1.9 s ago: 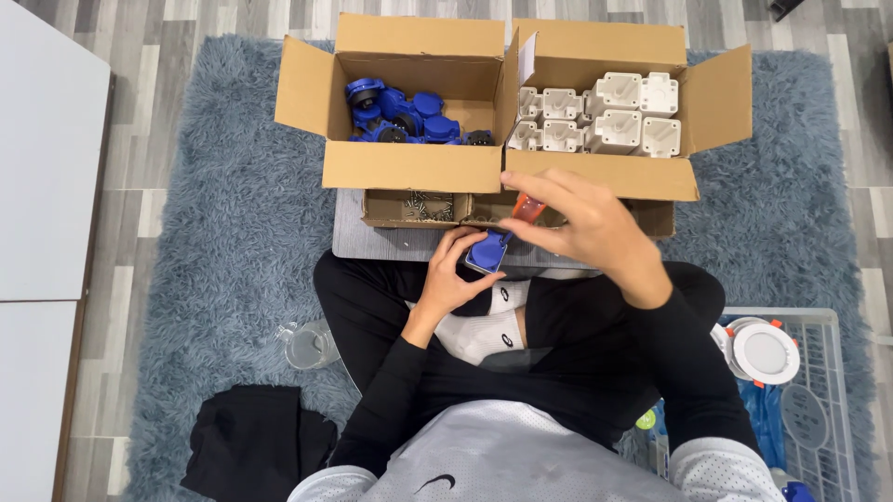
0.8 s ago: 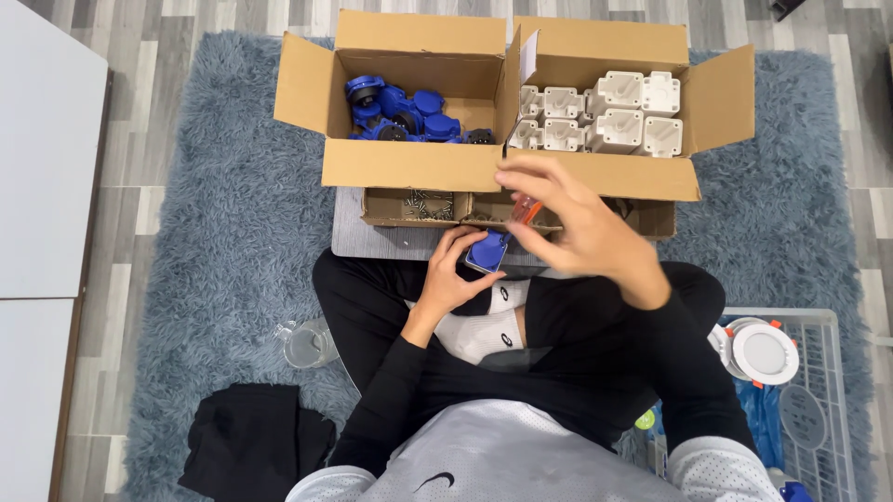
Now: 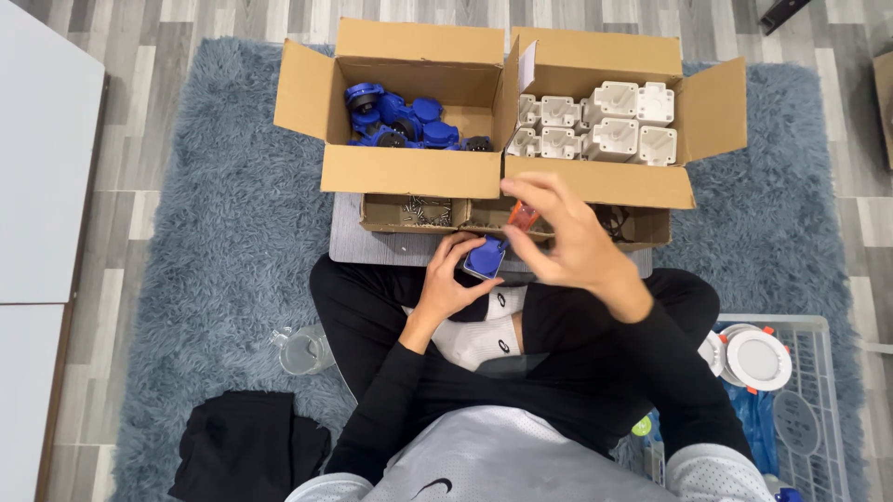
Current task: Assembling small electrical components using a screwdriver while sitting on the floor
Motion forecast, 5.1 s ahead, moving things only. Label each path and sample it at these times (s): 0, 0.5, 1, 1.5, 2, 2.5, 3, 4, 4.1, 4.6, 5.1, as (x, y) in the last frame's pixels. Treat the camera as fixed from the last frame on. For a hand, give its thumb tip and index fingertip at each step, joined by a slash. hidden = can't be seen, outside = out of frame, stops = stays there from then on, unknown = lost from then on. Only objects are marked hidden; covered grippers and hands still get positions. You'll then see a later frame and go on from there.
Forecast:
orange-handled screwdriver: (520, 219) (526, 218) (519, 220) (520, 217) (521, 212) (559, 207) (496, 212) (541, 207) (545, 207) (556, 208) (561, 208)
left hand: (502, 278)/(485, 239) (502, 278)/(485, 239) (501, 279)/(484, 240) (501, 280)/(485, 241) (502, 279)/(485, 241) (502, 280)/(485, 241) (505, 284)/(484, 238) (425, 214)/(428, 203) (426, 214)/(429, 205) (430, 219)/(437, 215) (435, 220)/(436, 216)
right hand: (509, 231)/(503, 184) (500, 211)/(512, 173) (519, 229)/(504, 192) (498, 223)/(504, 176) (502, 218)/(509, 168) (550, 207)/(594, 150) (489, 219)/(508, 200) (559, 205)/(592, 188) (563, 206)/(597, 189) (582, 203)/(613, 185) (588, 203)/(622, 185)

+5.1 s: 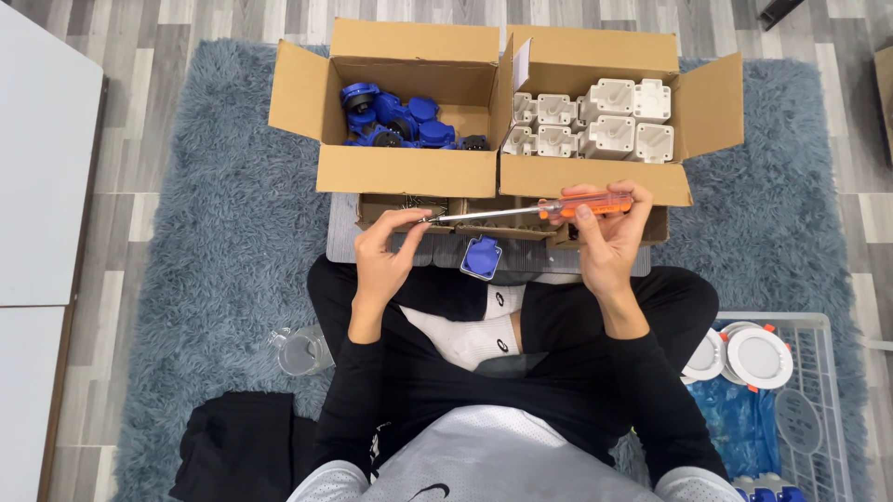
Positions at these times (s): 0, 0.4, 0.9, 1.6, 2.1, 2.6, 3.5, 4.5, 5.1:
orange-handled screwdriver: (555, 209) (555, 210) (555, 208) (563, 213) (546, 228) (528, 244) (529, 243) (530, 250) (524, 250)
small metal screw: (431, 219) (432, 222) (436, 231) (492, 247) (485, 253) hidden hidden hidden hidden
left hand: (428, 222)/(428, 218) (428, 227)/(426, 222) (435, 234)/(431, 231) (485, 288)/(475, 247) (482, 274)/(479, 248) (489, 276)/(481, 253) stops
right hand: (583, 205)/(617, 186) (585, 208)/(619, 189) (580, 208)/(617, 179) (564, 216)/(594, 171) (547, 238)/(569, 194) (524, 251)/(533, 213) (511, 244)/(526, 200) (506, 246)/(523, 205) (516, 254)/(515, 216)

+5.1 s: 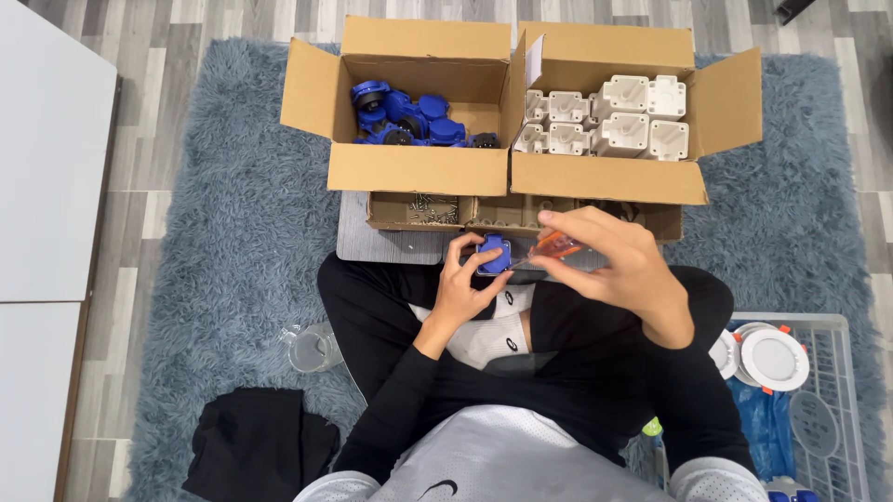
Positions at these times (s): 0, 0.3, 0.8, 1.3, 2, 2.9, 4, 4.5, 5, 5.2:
orange-handled screwdriver: (548, 248) (550, 249) (545, 254) (545, 256) (543, 252) (542, 244) (539, 252) (555, 247) (530, 220) (510, 219)
right hand: (540, 253)/(539, 214) (522, 245)/(540, 204) (547, 263)/(533, 223) (506, 250)/(533, 207) (525, 253)/(522, 218) (521, 250)/(528, 211) (525, 257)/(520, 216) (539, 257)/(553, 211) (534, 230)/(564, 212) (511, 225)/(534, 210)

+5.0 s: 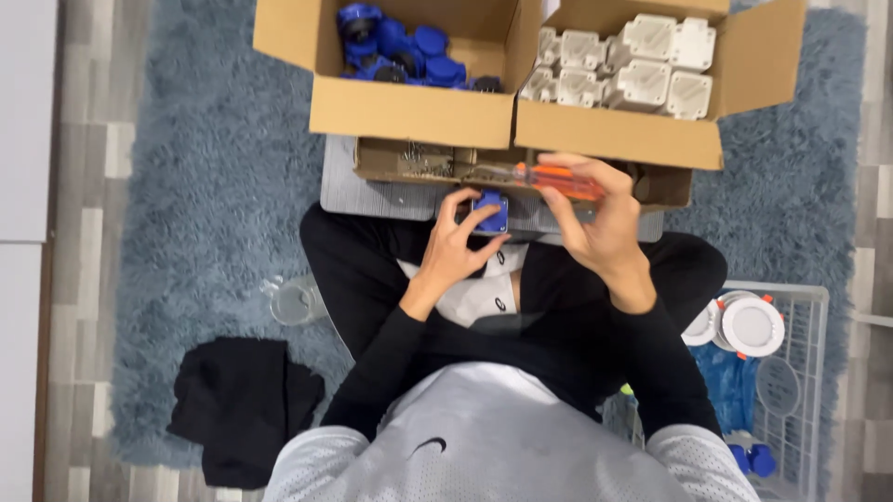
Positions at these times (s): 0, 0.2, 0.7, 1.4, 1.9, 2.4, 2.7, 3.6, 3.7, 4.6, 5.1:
orange-handled screwdriver: (537, 176) (514, 173) (510, 173) (569, 197) (574, 200) (575, 204) (576, 204) (573, 209) (575, 211) (465, 239) (431, 196)
small metal screw: hidden hidden hidden (435, 188) (435, 197) (437, 206) (438, 206) (440, 210) (447, 218) hidden hidden
left hand: (506, 235)/(498, 206) (503, 233)/(497, 203) (492, 230)/(480, 201) (436, 191)/(442, 177) (440, 199)/(442, 189) (435, 211)/(435, 200) (436, 212)/(438, 199) (435, 213)/(439, 206) (442, 218)/(444, 211) (476, 243)/(467, 222) (443, 202)/(391, 167)
right hand: (541, 187)/(576, 168) (514, 179)/(542, 164) (500, 181)/(522, 166) (612, 201)/(640, 189) (621, 200)/(647, 187) (625, 203)/(649, 189) (624, 204)/(649, 189) (618, 210)/(645, 198) (618, 210)/(647, 196) (512, 239)/(526, 210) (491, 222)/(502, 205)

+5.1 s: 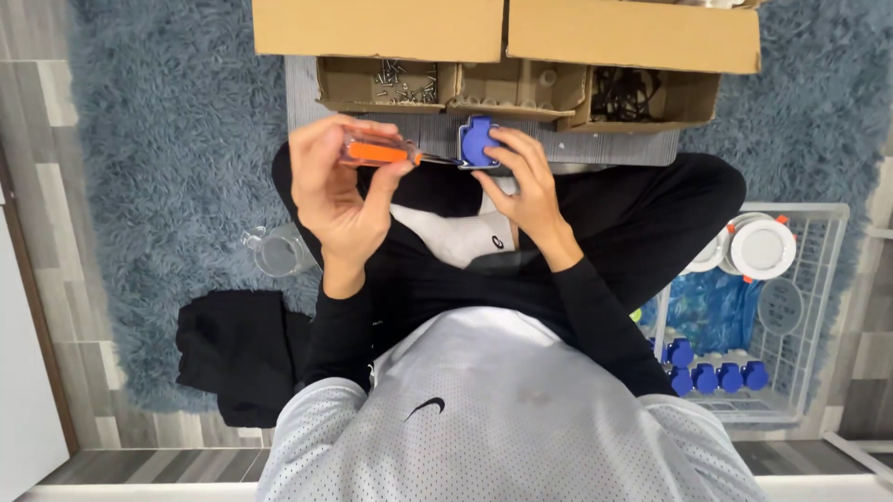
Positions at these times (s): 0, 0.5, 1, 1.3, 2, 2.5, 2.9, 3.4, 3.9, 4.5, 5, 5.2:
orange-handled screwdriver: (391, 153) (451, 179) (461, 180) (459, 179) (469, 186) stops
socket with blue cap and white base: (479, 144) (481, 152) stops
left hand: (409, 157)/(332, 121) (480, 198)/(464, 153) (484, 198)/(482, 145) (462, 187)/(484, 152) (468, 190)/(487, 155) (468, 193)/(489, 149) (493, 196)/(489, 143) (499, 198)/(493, 152) (497, 202)/(493, 154) (497, 195)/(494, 150) (494, 208)/(493, 145) (487, 188)/(494, 145)

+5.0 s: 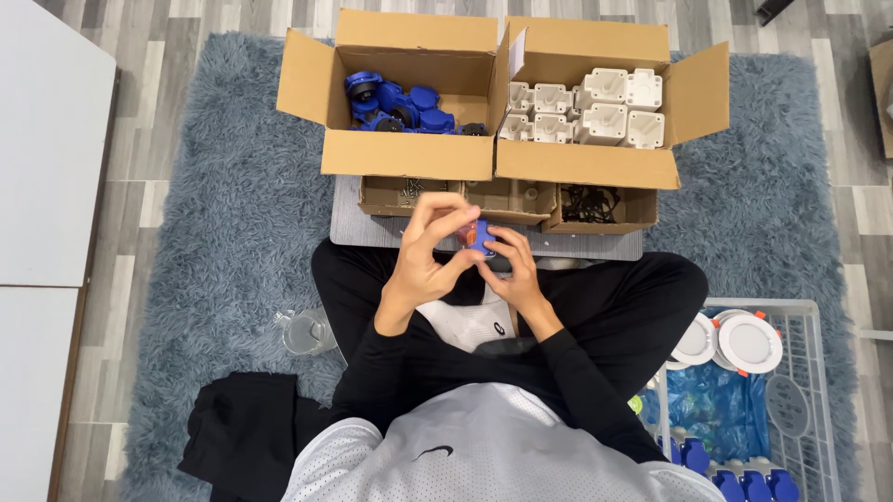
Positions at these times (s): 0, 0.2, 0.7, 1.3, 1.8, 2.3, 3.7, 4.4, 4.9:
left hand: (484, 253)/(482, 207) (479, 240)/(483, 207) (475, 241)/(480, 209) (467, 236)/(485, 210) (466, 237)/(481, 208) (460, 237)/(479, 208) (480, 246)/(480, 214) (467, 240)/(479, 206) (477, 245)/(487, 214)

